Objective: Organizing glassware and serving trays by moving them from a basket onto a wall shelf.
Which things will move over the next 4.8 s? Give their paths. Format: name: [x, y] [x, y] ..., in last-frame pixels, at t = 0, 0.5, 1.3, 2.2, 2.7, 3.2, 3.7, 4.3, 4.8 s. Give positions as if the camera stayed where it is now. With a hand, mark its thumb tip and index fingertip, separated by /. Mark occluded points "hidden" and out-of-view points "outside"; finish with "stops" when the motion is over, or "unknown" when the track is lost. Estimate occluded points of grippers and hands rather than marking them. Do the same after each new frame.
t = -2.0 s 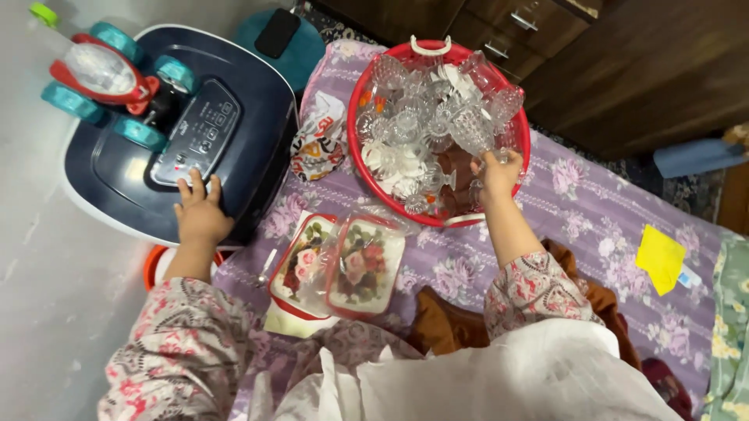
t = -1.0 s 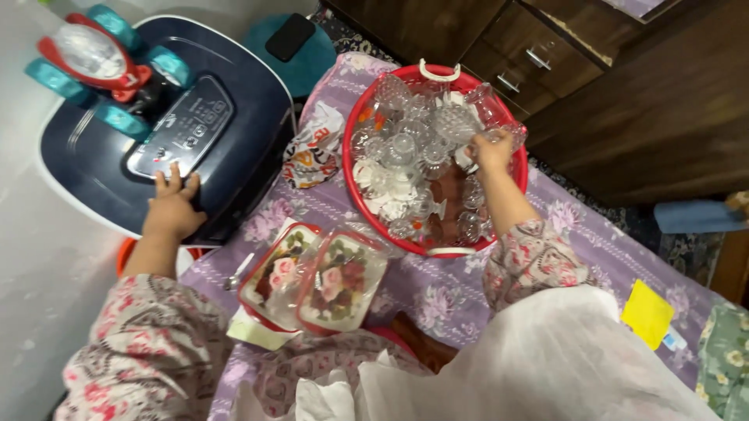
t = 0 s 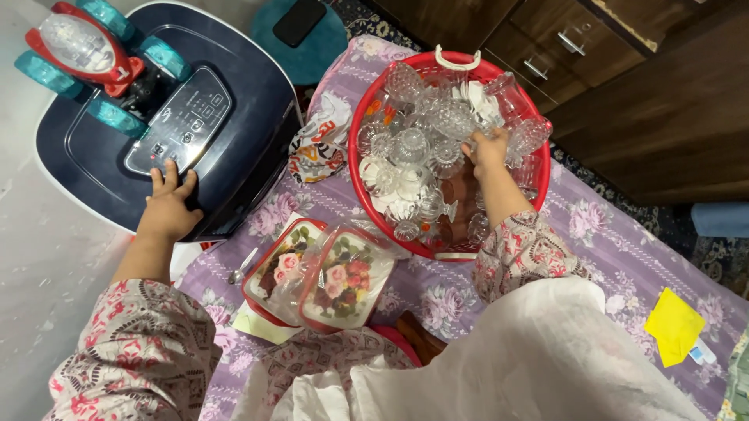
clear cut-glass goblet: [454, 119] [456, 118] [452, 124] [434, 127] stops
small metal spoon: [242, 267] [242, 267] [242, 267] [242, 267] [242, 267] [242, 267] [227, 269] [263, 247] [383, 237]
plastic-wrapped stack of floral trays: [346, 278] [346, 278] [346, 278] [346, 278] [346, 278] [327, 287] [320, 295] [314, 313] [324, 313]
left hand: [199, 215]/[195, 170] [200, 216]/[196, 171] [197, 215]/[192, 170] [196, 219]/[185, 176] [186, 261]/[186, 244] [224, 296]/[217, 288] [237, 285]/[224, 276] [259, 268]/[249, 247] [358, 269]/[365, 242]
right hand: [473, 134]/[491, 125] [479, 129]/[495, 121] [476, 139]/[487, 135] [455, 179]/[466, 167] [340, 240]/[336, 229] [293, 273]/[288, 261] [295, 273]/[289, 254] [304, 255]/[305, 225] [407, 235]/[408, 232]

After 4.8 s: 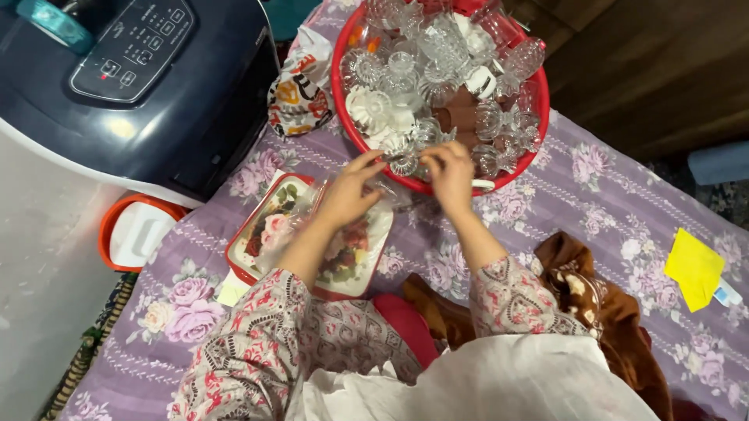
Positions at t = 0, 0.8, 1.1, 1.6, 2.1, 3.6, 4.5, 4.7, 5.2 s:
left hand: [377, 193]/[382, 163] [312, 225]/[307, 208] [310, 222]/[306, 203] [304, 221]/[301, 202] [300, 224]/[297, 204] [307, 242]/[284, 218] [321, 237]/[309, 223] [323, 241]/[314, 233] [318, 245]/[306, 240]
right hand: [425, 156]/[426, 152] [452, 127]/[454, 124] [445, 128]/[448, 125] [450, 129]/[447, 122] [452, 123]/[449, 121] [388, 225]/[395, 220] [389, 229]/[390, 226] [388, 227]/[388, 225] [385, 228]/[385, 230]

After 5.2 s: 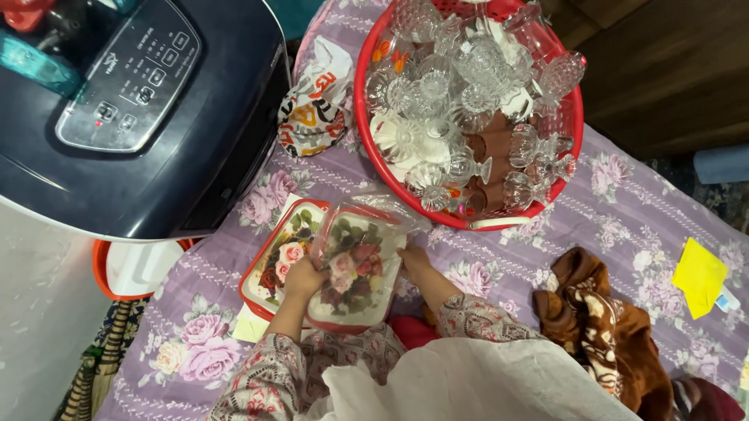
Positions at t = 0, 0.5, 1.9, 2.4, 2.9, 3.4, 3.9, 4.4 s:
plastic-wrapped stack of floral trays: [353, 267] [335, 277] [316, 229] [334, 205] [353, 217] [399, 232] [480, 152] [533, 95]
left hand: [329, 274]/[316, 267] [307, 283]/[292, 276] [272, 247]/[256, 235] [281, 239]/[268, 217] [318, 270]/[326, 245] [383, 275]/[404, 245] [478, 204]/[514, 179] [430, 175]/[489, 134]
right hand: [396, 248]/[396, 248] [379, 247]/[379, 248] [385, 198]/[382, 197] [455, 145]/[423, 174] [421, 171]/[399, 193] [477, 179]/[428, 199] [578, 154]/[521, 148] [624, 135]/[599, 113]

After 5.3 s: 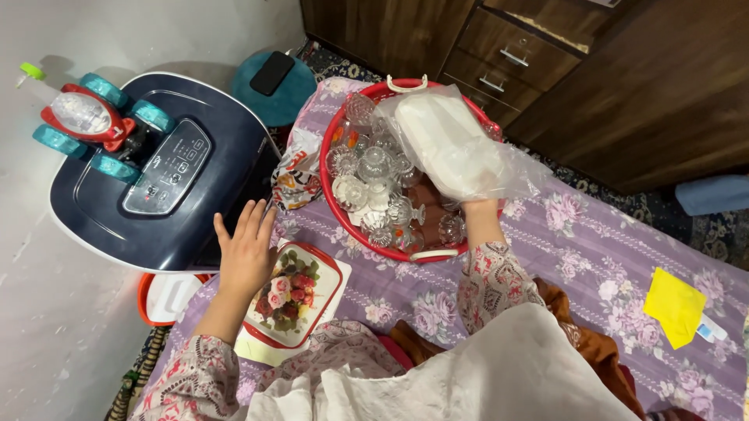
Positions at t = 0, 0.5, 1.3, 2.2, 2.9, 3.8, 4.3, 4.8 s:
stack of red-rimmed floral trays: [290, 295] [290, 295] [290, 295] [297, 297] [299, 294] [293, 302] [263, 262] [237, 264]
left hand: [271, 247]/[272, 209] [276, 246]/[273, 208] [268, 249]/[266, 210] [210, 336]/[196, 302] [207, 340]/[191, 309] [222, 325]/[205, 294] [190, 290]/[183, 286] [131, 283]/[187, 265]
right hand: [494, 159]/[476, 147] [494, 156]/[475, 146] [487, 184]/[468, 193] [335, 282]/[341, 261] [327, 274]/[330, 259] [324, 282]/[323, 274] [320, 246]/[315, 232] [324, 243]/[313, 222]

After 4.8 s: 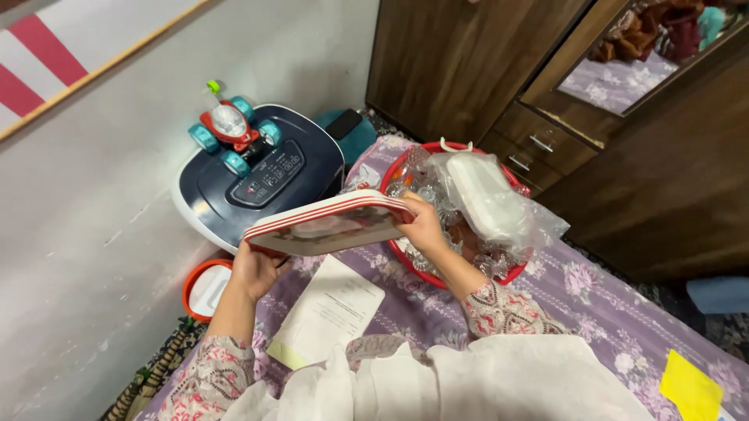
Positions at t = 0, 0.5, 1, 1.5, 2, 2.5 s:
stack of red-rimmed floral trays: [330, 226] [275, 238] [171, 272] [196, 270] [276, 251] [295, 231]
left hand: [254, 228]/[286, 229] [165, 257]/[212, 232] [60, 302]/[125, 267] [76, 291]/[139, 259] [209, 265]/[169, 248] [217, 253]/[191, 259]
right hand: [392, 222]/[388, 205] [360, 213]/[354, 199] [272, 221]/[265, 213] [281, 214]/[276, 202] [343, 207]/[329, 191] [360, 200]/[350, 180]

